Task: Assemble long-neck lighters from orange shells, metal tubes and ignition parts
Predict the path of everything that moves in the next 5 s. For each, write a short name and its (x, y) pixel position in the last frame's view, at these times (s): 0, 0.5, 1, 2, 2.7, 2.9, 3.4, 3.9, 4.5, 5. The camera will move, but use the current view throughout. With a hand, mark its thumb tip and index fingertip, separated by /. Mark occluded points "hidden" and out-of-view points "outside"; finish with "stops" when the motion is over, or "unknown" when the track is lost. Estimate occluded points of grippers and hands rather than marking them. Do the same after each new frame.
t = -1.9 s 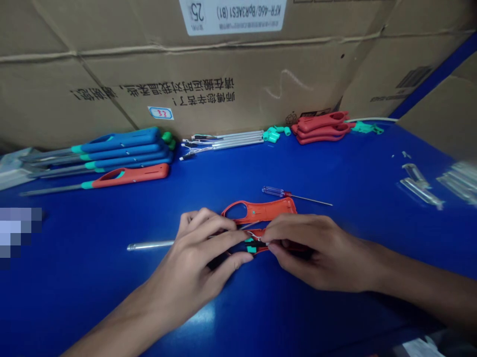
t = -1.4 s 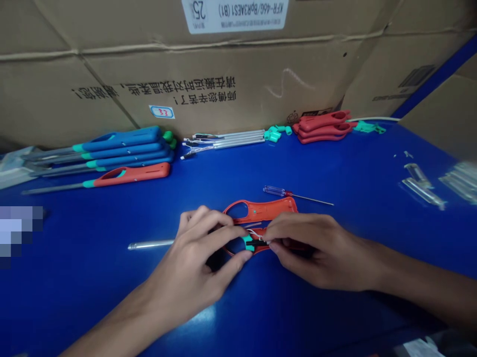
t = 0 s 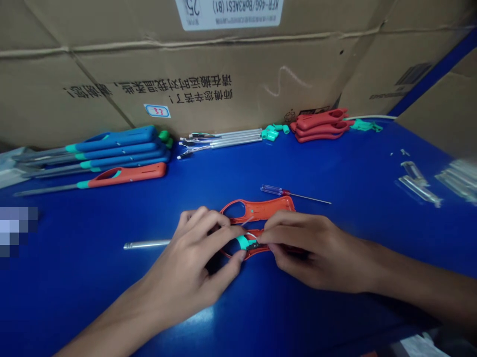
right hand: (275, 247)/(261, 255) (276, 246)/(262, 256) (278, 237)/(257, 242) (272, 241)/(259, 240) (268, 246)/(261, 250) (267, 248)/(262, 251) (274, 246)/(265, 253) (275, 248)/(265, 255) (271, 251)/(269, 262) (271, 255)/(270, 265)

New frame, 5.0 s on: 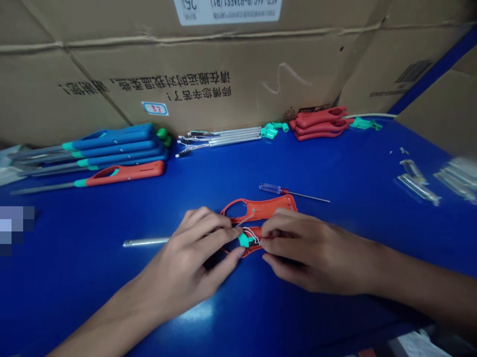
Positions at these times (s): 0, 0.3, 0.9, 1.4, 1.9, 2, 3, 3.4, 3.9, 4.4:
left hand: (239, 247)/(246, 236) (238, 249)/(245, 229) (246, 256)/(246, 238) (245, 257)/(243, 241) (244, 255)/(243, 244) (244, 254)/(246, 243) (244, 253)/(239, 241) (242, 251)/(240, 242) (239, 251)/(239, 242) (239, 251)/(242, 245)
right hand: (269, 253)/(269, 263) (270, 250)/(267, 254) (265, 256)/(251, 243) (264, 257)/(253, 247) (265, 257)/(252, 247) (265, 258)/(252, 248) (265, 246)/(262, 248) (272, 240)/(258, 242) (269, 239)/(263, 248) (268, 238)/(260, 244)

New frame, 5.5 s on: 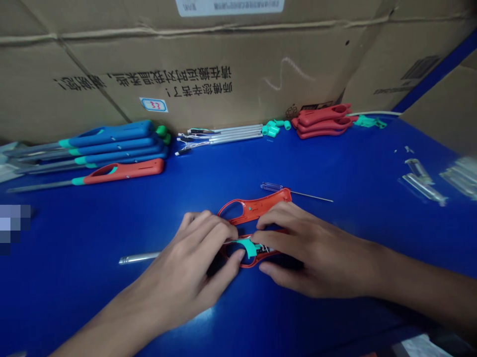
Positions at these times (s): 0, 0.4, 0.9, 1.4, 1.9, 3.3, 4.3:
orange lighter shell with metal tube and green trigger: (253, 250) (253, 251) (254, 255) (253, 252) (252, 248) (245, 243) (242, 236)
clear gas cartridge: (425, 188) (425, 188) (425, 188) (425, 188) (425, 188) (425, 188) (416, 171)
left hand: (236, 251)/(237, 247) (231, 246)/(235, 248) (229, 250)/(234, 252) (243, 264)/(237, 247) (243, 261)/(238, 247) (228, 259)/(243, 237) (231, 255)/(237, 238)
right hand: (266, 264)/(253, 248) (264, 266)/(251, 247) (265, 270)/(256, 251) (264, 261)/(252, 247) (264, 259)/(252, 245) (272, 243)/(263, 239) (408, 153)/(406, 153)

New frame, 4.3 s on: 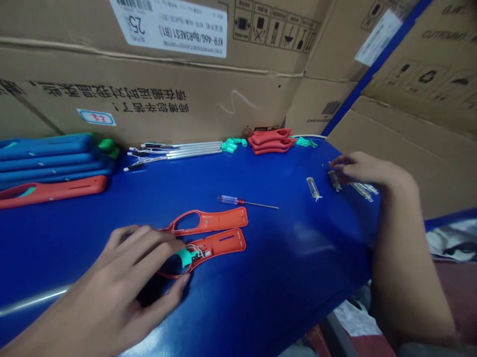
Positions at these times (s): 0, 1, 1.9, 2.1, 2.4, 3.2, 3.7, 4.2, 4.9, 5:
orange lighter shell with metal tube and green trigger: (195, 253) (190, 266) (187, 284) (188, 283) stops
clear gas cartridge: (335, 180) hidden (214, 242) (213, 248) (217, 251) (234, 259) (232, 260) (229, 258) (216, 260) (216, 261)
left hand: (182, 275)/(189, 256) (174, 283)/(184, 264) (193, 288)/(186, 285) (193, 287)/(184, 286) (192, 286)/(185, 285) (193, 284)/(188, 280) (192, 288)/(186, 282) (193, 286)/(186, 281) (188, 288)/(190, 279) (189, 288)/(189, 280)

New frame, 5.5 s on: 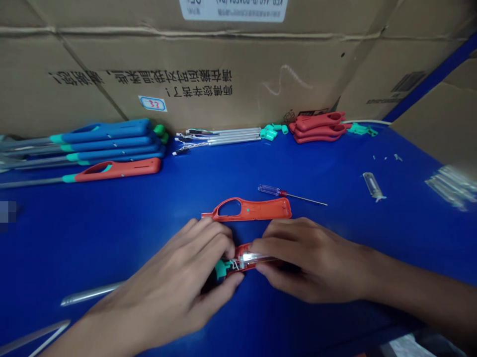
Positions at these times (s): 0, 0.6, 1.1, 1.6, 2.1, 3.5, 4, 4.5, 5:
clear gas cartridge: (259, 258) (255, 256) (254, 252) (255, 250) (253, 251) (251, 249) (254, 252) (254, 247) (254, 255)
left hand: (234, 271)/(232, 266) (235, 270)/(232, 264) (235, 269)/(230, 266) (235, 269)/(230, 265) (236, 271)/(229, 265) (231, 262)/(235, 259) (230, 262)/(240, 263) (232, 270)/(240, 264) (229, 264)/(238, 269)
right hand: (263, 263)/(254, 262) (263, 260)/(251, 258) (261, 258)/(249, 255) (261, 256)/(250, 252) (260, 259)/(251, 255) (259, 256)/(249, 250) (257, 263)/(251, 254) (259, 258)/(252, 250) (262, 262)/(254, 257)

